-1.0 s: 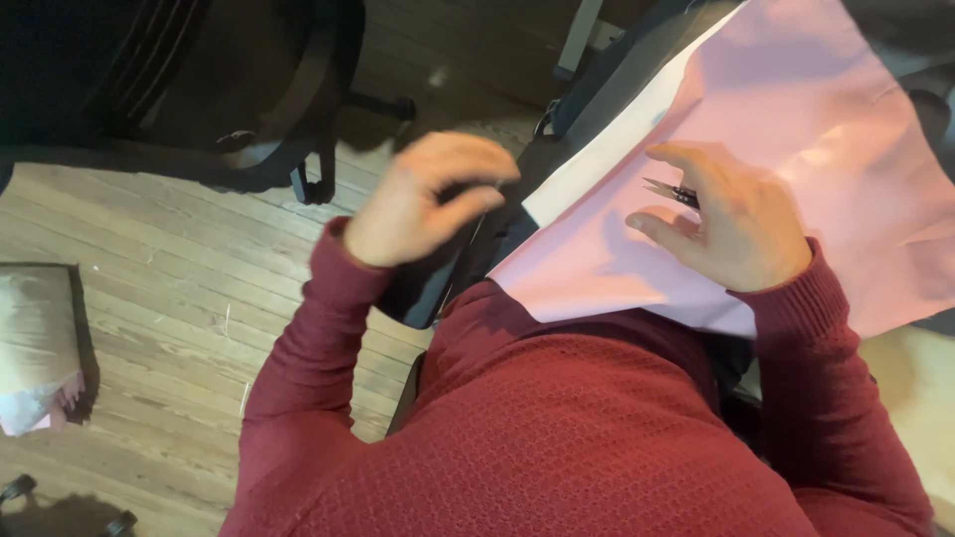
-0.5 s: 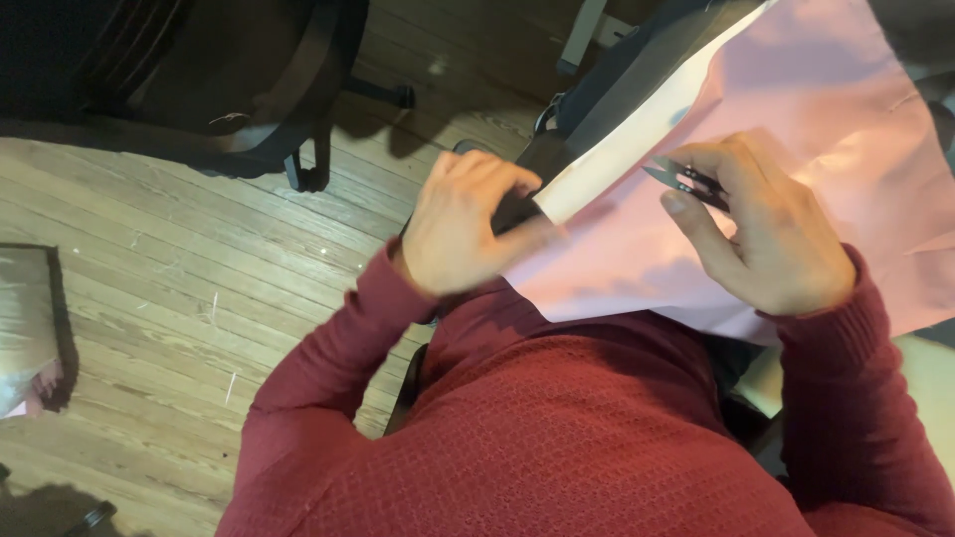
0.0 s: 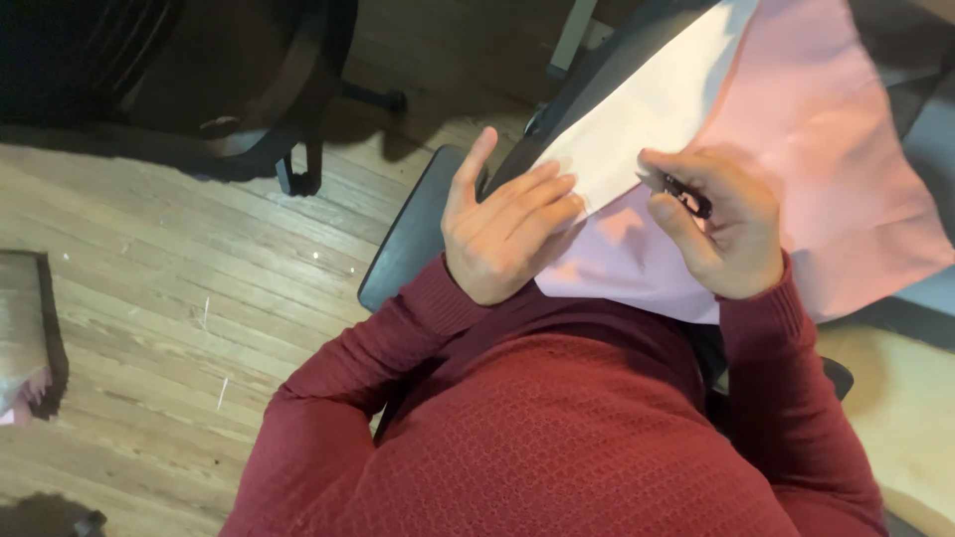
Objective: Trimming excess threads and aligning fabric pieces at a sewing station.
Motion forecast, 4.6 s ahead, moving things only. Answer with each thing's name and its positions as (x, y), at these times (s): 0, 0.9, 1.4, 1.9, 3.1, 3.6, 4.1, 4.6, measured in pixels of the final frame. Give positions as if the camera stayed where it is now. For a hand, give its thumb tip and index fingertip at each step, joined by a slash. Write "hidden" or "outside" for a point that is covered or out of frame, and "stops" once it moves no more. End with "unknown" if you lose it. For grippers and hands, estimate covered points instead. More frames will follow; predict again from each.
pink, white and blue sewn fabric piece: (754, 134) (791, 162) (790, 163) (799, 169) (704, 159) (869, 127) (878, 254) (861, 169)
black thread snips: (679, 191) (674, 261) (670, 259) (657, 258) (883, 259) outside outside outside
left hand: (575, 211)/(571, 200) (605, 239)/(628, 214) (606, 237)/(632, 215) (603, 242)/(633, 215) (577, 56)/(556, 49) (903, 326)/outside outside/(931, 158) outside
right hand: (648, 203)/(649, 162) (647, 271)/(663, 232) (644, 270)/(657, 232) (637, 269)/(643, 235) (854, 233)/(862, 266) outside outside outside

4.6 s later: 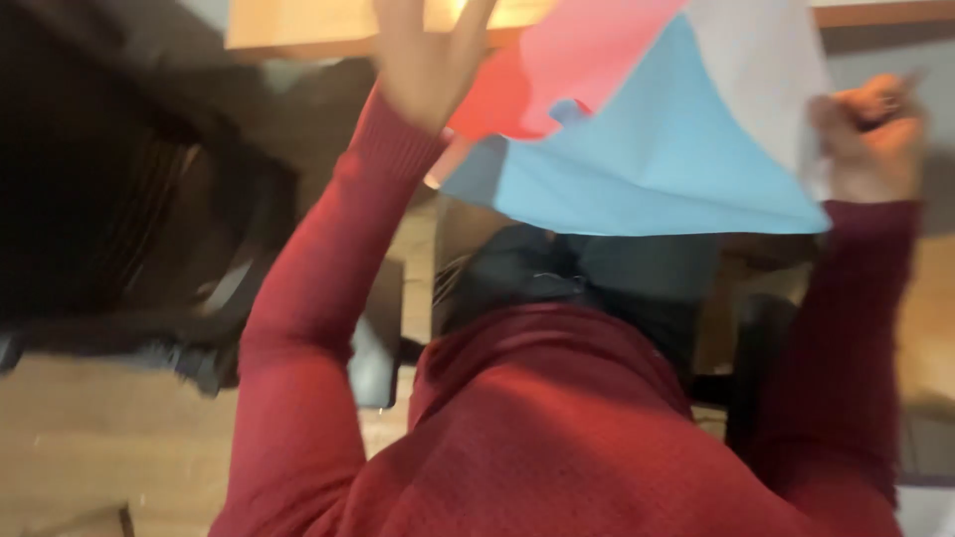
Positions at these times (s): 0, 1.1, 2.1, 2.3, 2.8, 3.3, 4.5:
pink, white and blue sewn fabric piece: (642, 127) (740, 252) (738, 172) (735, 209) (734, 179) (754, 198) (733, 244)
black thread snips: (883, 107) hidden (910, 241) (907, 241) (899, 240) (924, 271) (903, 269)
left hand: (490, 13)/outside (556, 278)/(561, 274) (574, 188)/(564, 166) (551, 130)/(557, 136) (600, 153)/(609, 149) (416, 39)/(456, 39) (395, 200)/(383, 137)
right hand: (811, 99)/(846, 105) outside/(912, 247) (949, 228)/(921, 211) (908, 217)/(924, 206) (937, 229)/(907, 198) outside/(923, 258) (866, 249)/(839, 251)

